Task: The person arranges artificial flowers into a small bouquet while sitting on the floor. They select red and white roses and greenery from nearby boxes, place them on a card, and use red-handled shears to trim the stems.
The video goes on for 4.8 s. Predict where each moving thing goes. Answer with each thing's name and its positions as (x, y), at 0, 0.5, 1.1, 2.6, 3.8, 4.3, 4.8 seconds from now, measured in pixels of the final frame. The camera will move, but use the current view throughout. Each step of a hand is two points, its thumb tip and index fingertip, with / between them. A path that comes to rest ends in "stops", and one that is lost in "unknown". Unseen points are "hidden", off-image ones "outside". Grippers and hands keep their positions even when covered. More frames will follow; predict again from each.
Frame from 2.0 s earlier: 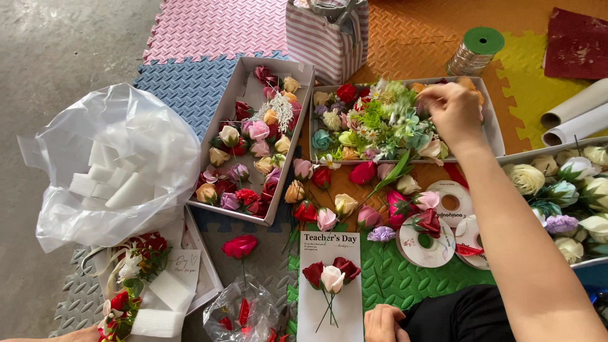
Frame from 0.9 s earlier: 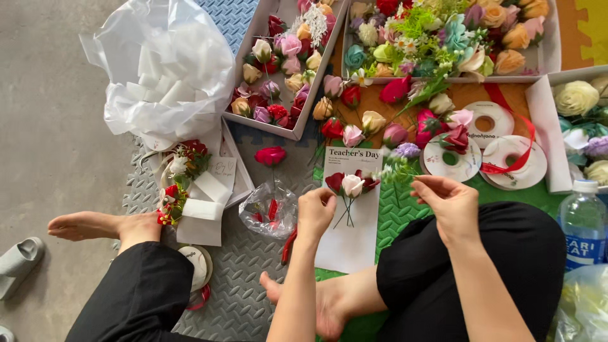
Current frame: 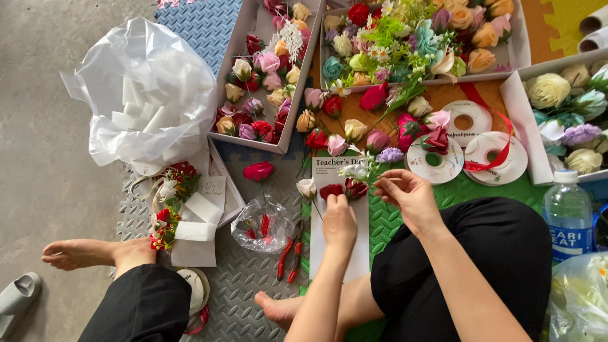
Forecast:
dark red rose with stem: (356, 188) (316, 160) (352, 177) (386, 138) (403, 152) (419, 163) (363, 180)
green sprig with small white flowers: (361, 171) (388, 194) (394, 192) (380, 172) (405, 158) (407, 157) (386, 179)
left hand: (348, 211)/(345, 205) (332, 178)/(334, 180) (358, 187)/(361, 194) (372, 200)/(366, 180) (390, 217)/(391, 216) (386, 219)/(392, 220) (354, 232)/(359, 231)
right hand: (380, 180)/(381, 176) (377, 190)/(379, 181) (373, 198)/(371, 193) (371, 196)/(371, 184) (400, 177)/(390, 171) (406, 183)/(411, 177) (375, 187)/(376, 180)

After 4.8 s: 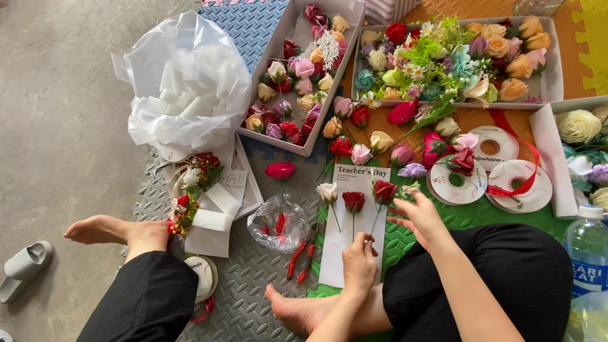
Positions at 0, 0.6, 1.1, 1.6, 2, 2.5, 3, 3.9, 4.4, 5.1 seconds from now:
dark red rose with stem: (384, 192) (373, 201) stops
green sprig with small white flowers: (408, 193) (405, 198) (397, 201) stops
green leafy sprig with daisy: hidden hidden hidden hidden hidden hidden (447, 110) (387, 210) (386, 210) (379, 211)
left hand: (369, 242)/(373, 242) (350, 227)/(346, 227) (353, 212)/(352, 212) (358, 223)/(356, 225) (361, 223)/(358, 224) (361, 228)/(359, 228) (357, 213)/(357, 205) (377, 226)/(376, 222) (375, 224)/(373, 220) (374, 217)/(373, 217)
right hand: (395, 200)/(396, 193) (399, 198)/(406, 183) (438, 129)/(436, 122) (406, 69)/(421, 71) (431, 48)/(445, 63) (436, 62)/(435, 58) (426, 122)/(420, 120) (393, 224)/(383, 219) (390, 230)/(379, 222) (388, 230)/(378, 221)

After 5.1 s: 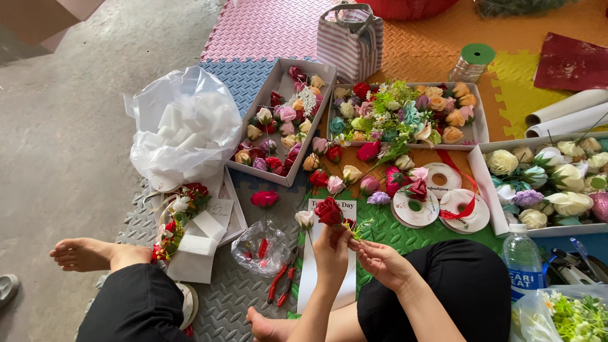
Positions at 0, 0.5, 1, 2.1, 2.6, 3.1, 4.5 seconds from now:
dark red rose with stem: (329, 211) (325, 208) (327, 208) (335, 202) (327, 207) (328, 210) (319, 220)
green leafy sprig with daisy: (353, 231) (351, 224) (351, 226) (351, 218) (341, 216) (331, 235) (319, 239)
left hand: (348, 231)/(347, 230) (349, 226)/(347, 230) (346, 229)/(333, 223) (350, 237)/(349, 238) (340, 232)/(343, 234) (338, 236)/(337, 238) (323, 221)/(324, 217)
right hand: (361, 247)/(353, 241) (361, 244)/(360, 242) (359, 238)/(357, 236) (351, 247)/(351, 248) (349, 247)/(350, 251) (343, 250)/(343, 254) (342, 256)/(344, 257)

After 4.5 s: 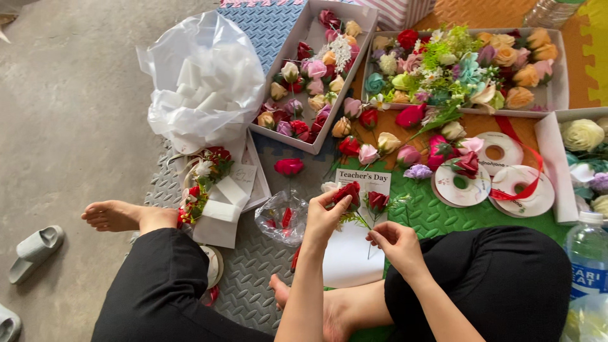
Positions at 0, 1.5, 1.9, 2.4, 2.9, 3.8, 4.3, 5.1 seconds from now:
white rose with stem: (329, 188) (329, 188) (325, 191) (332, 189) (317, 163) (319, 146) (323, 181) (348, 265)
dark red rose with stem: (347, 195) (374, 203) (361, 207) stops
green leafy sprig with daisy: (346, 216) (360, 210) (347, 211) stops
yellow-green sprig with buds: hidden hidden hidden hidden hidden (401, 54) (394, 205) (417, 231)
left hand: (351, 197)/(352, 192) (354, 200)/(350, 198) (333, 196)/(324, 190) (339, 195)/(330, 205) (332, 175)/(329, 176) (334, 162)/(337, 166) (362, 187)/(367, 190) (384, 232)/(382, 237)
right hand: (369, 234)/(371, 235) (367, 225)/(368, 225) (357, 227)/(357, 230) (394, 205)/(383, 203) (450, 127)/(450, 113) (403, 52)/(409, 42) (395, 187)/(391, 184) (406, 209)/(397, 199)

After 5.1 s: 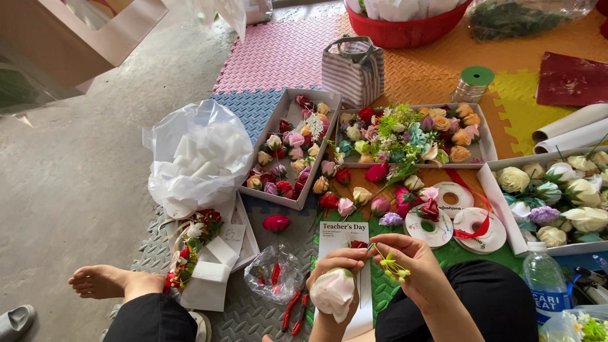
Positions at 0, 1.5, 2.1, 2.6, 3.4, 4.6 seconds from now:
white rose with stem: (333, 292) (348, 299) (351, 301) (362, 308) (369, 307) (367, 238)
yellow-green sprig with buds: (392, 268) (387, 272) (393, 274) (387, 279) (383, 271) (388, 252)
left hand: (358, 261)/(358, 267) (366, 270)/(368, 268) (370, 274)/(371, 271) (377, 281)/(378, 273) (380, 276)/(380, 271) (380, 263)/(373, 264)
right hand: (380, 248)/(372, 241) (381, 252)/(376, 245) (384, 257)/(376, 250) (382, 261)/(380, 252) (379, 262)/(380, 256) (378, 273)/(374, 269)

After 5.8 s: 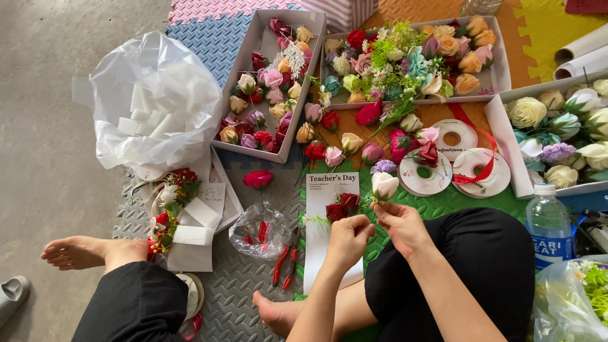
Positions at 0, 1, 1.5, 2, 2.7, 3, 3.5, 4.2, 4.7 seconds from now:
white rose with stem: (384, 186) (358, 200) (377, 211) (359, 216) (342, 214) (345, 214) (341, 214) (339, 229) (329, 230)
dark red rose with stem: (350, 201) (350, 201) (350, 201) (350, 201) (350, 201) (350, 201) (350, 200) (346, 208) (342, 211)
dark red rose with stem: (335, 212) (335, 212) (335, 212) (335, 212) (335, 212) (335, 212) (329, 207) (321, 210) (318, 210)
green leafy sprig with daisy: (316, 220) (316, 220) (316, 220) (316, 220) (316, 220) (316, 220) (310, 216) (301, 205) (308, 201)
yellow-green sprig with buds: (377, 199) (374, 201) (361, 214) (348, 218) (352, 227) (361, 223) (343, 225) (329, 237) (341, 236)
left hand: (373, 226)/(375, 235) (366, 244)/(368, 241) (370, 249)/(371, 241) (358, 232)/(352, 225) (344, 229)/(336, 227) (342, 235)/(327, 228) (343, 234)/(334, 230) (330, 230)/(325, 224) (328, 233)/(325, 227)
right hand: (372, 207)/(374, 204) (378, 206)/(370, 216) (380, 200)/(365, 201) (362, 212)/(358, 205) (362, 220)/(359, 210) (370, 225)/(369, 215) (350, 234)/(352, 224) (347, 233)/(349, 232) (343, 234)/(346, 235)

